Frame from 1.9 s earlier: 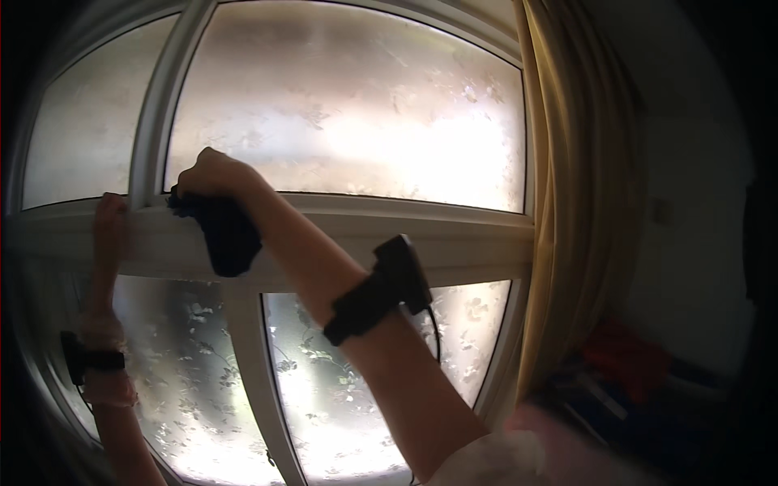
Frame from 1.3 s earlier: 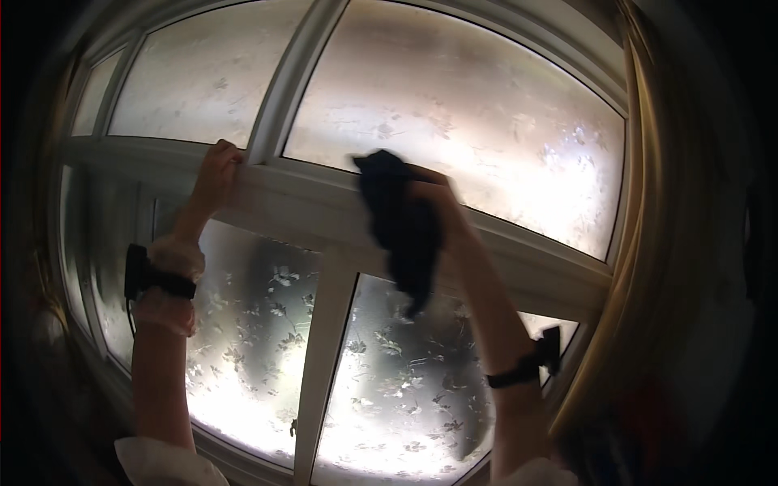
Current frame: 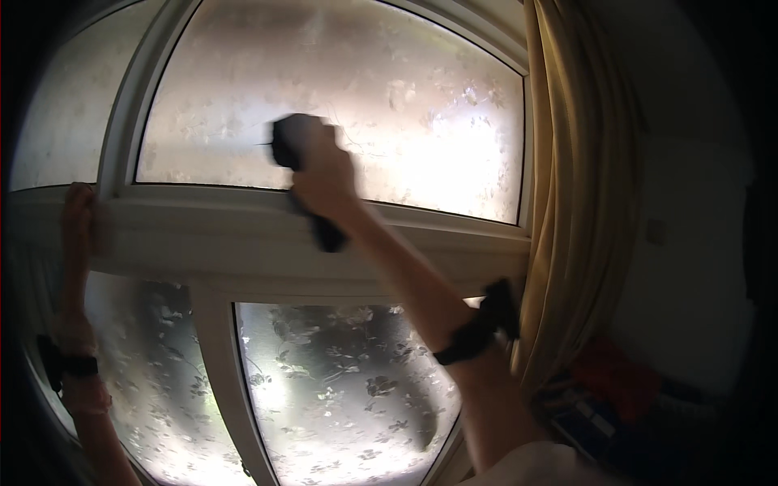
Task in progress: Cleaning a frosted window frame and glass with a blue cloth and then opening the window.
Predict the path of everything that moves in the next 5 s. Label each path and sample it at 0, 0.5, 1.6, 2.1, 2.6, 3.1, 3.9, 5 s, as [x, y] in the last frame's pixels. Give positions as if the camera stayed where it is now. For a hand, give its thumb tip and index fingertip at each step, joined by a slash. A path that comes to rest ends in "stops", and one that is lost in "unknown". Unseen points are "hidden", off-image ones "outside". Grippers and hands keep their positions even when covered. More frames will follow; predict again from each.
dark blue cloth: [295, 152] [238, 145] [515, 210] [496, 199] [475, 198] [485, 194] [495, 197] [477, 142]
right hand: [306, 172]/[312, 133] [264, 118]/[271, 95] [509, 203]/[519, 185] [499, 199]/[514, 185] [476, 196]/[491, 177] [486, 186]/[509, 172] [501, 190]/[512, 182] [483, 130]/[495, 123]

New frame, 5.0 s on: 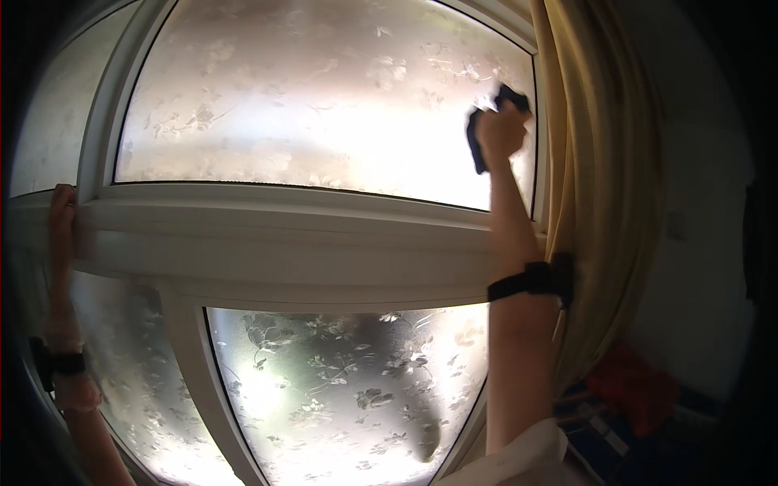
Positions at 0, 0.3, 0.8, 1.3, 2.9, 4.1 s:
dark blue cloth: [485, 125] [130, 119] [530, 126] [164, 66] [524, 230] [331, 62]
right hand: [491, 111]/[504, 104] [163, 130]/[153, 126] [523, 109]/[533, 103] [194, 77]/[192, 72] [520, 201]/[530, 192] [336, 45]/[338, 27]

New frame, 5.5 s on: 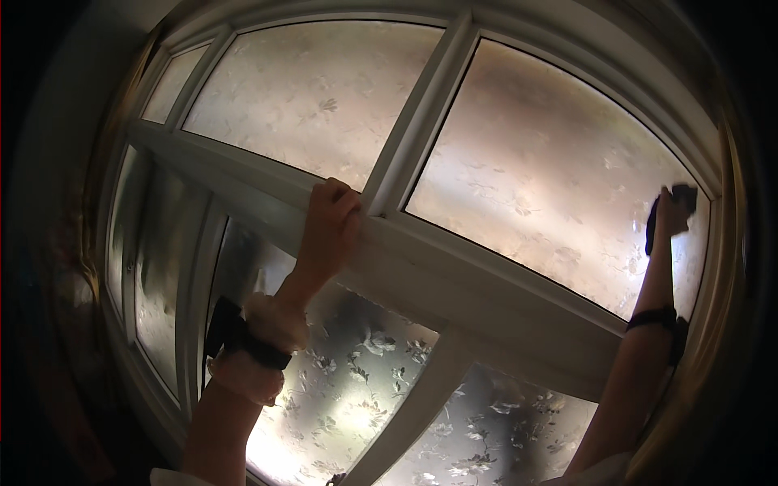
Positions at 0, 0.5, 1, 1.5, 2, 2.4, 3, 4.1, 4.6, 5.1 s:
dark blue cloth: [675, 207] [471, 91] [527, 263] [679, 307] [445, 160] [682, 291] [457, 112] [471, 58] [690, 200] [573, 88]
left hand: [356, 215]/[357, 209] [351, 215]/[356, 211] [345, 216]/[347, 208] [350, 211]/[350, 204] [362, 200]/[347, 202] [362, 202]/[348, 204] [365, 199]/[339, 203] [360, 211]/[339, 215] stops
right hand: [664, 186]/[681, 195] [471, 116]/[469, 86] [554, 276]/[542, 267] [673, 294]/[689, 288] [469, 205]/[456, 175] [685, 274]/[697, 277] [471, 147]/[462, 121] [469, 88]/[468, 64] [687, 180]/[705, 194] [561, 84]/[587, 68]

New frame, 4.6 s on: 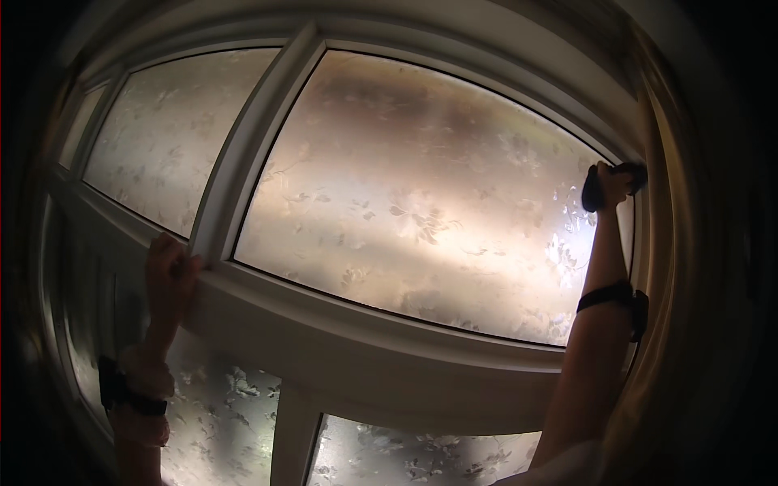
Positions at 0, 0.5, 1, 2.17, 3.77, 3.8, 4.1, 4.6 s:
dark blue cloth: [604, 183] [440, 86] [323, 73] [352, 306] [241, 322] [232, 320] [239, 314] [261, 287]
right hand: [597, 163]/[623, 173] [425, 84]/[457, 61] [316, 75]/[315, 55] [343, 290]/[319, 280] [212, 285]/[224, 270] [202, 283]/[214, 269] [213, 284]/[219, 265] [251, 285]/[234, 242]

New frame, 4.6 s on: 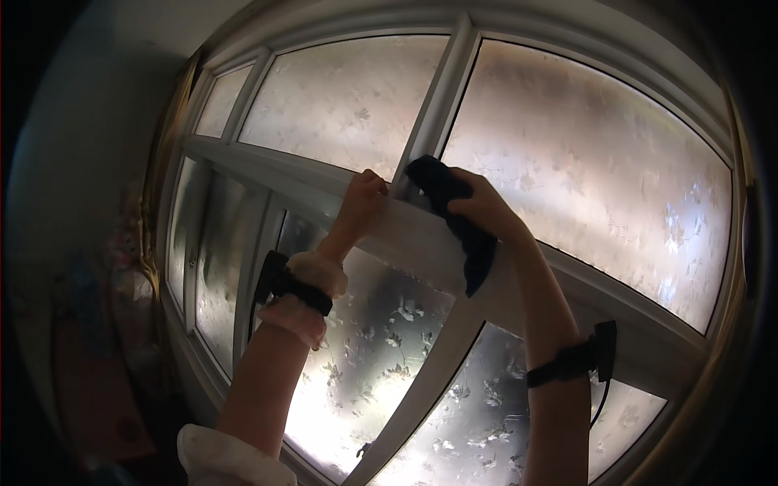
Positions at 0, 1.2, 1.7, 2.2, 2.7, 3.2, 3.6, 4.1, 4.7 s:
dark blue cloth: [456, 213] [435, 215] [552, 261] [686, 348] [619, 456] outside outside outside [655, 484]
frosted sliding window sash: [501, 428] [501, 428] [501, 428] [501, 428] [501, 428] [535, 438] [559, 443] [548, 444] [588, 456]
left hand: [379, 194]/[382, 193] [385, 200]/[391, 191] [384, 198]/[384, 196] [359, 184]/[359, 177] [359, 346]/[369, 354] [377, 437]/[389, 439] [368, 432]/[386, 435] [359, 427]/[373, 426] outside/[463, 484]
right hand: [449, 208]/[435, 177] [435, 200]/[421, 188] [560, 252]/[542, 236] [689, 342]/[685, 323] [624, 454]/[646, 427] outside outside outside unknown

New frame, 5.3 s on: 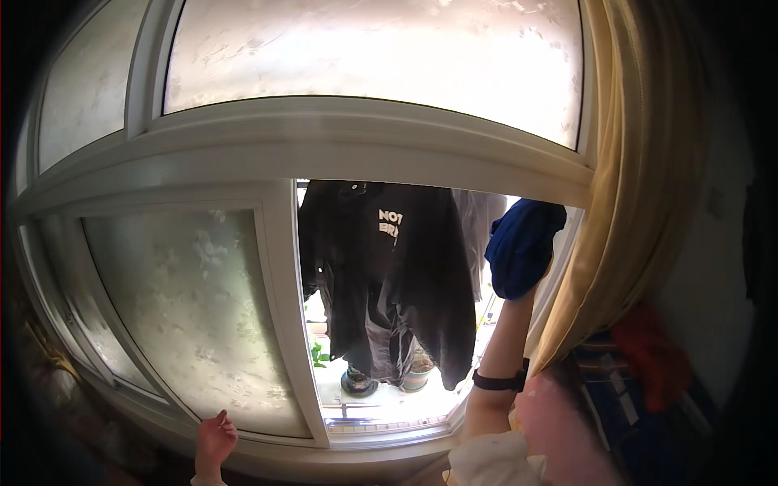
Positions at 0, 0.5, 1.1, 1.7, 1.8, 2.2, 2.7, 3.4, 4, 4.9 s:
dark blue cloth: [523, 245] [334, 241] [269, 245] [308, 253] [321, 256] [444, 250] [247, 256] [343, 258] [554, 245] [226, 242]
frosted sliding window sash: [197, 322] [181, 328] [169, 307] [175, 316] [178, 313] [178, 325] [173, 329] [165, 338] [188, 317] [179, 332]
left hand: [215, 419]/[223, 414] [202, 427]/[211, 421] [290, 367]/[311, 356] [276, 350]/[284, 329] [278, 349]/[292, 332] [264, 353]/[276, 331] [245, 354]/[253, 333] [252, 398]/[257, 384] [279, 396]/[287, 391] outside
right hand: [548, 230]/[535, 210] [368, 220]/[357, 193] [285, 219]/[284, 199] [326, 222]/[321, 195] [349, 229]/[338, 202] [464, 236]/[450, 213] [262, 234]/[257, 218] [382, 233]/[364, 233] [569, 231]/[573, 235] [227, 233]/[227, 212]

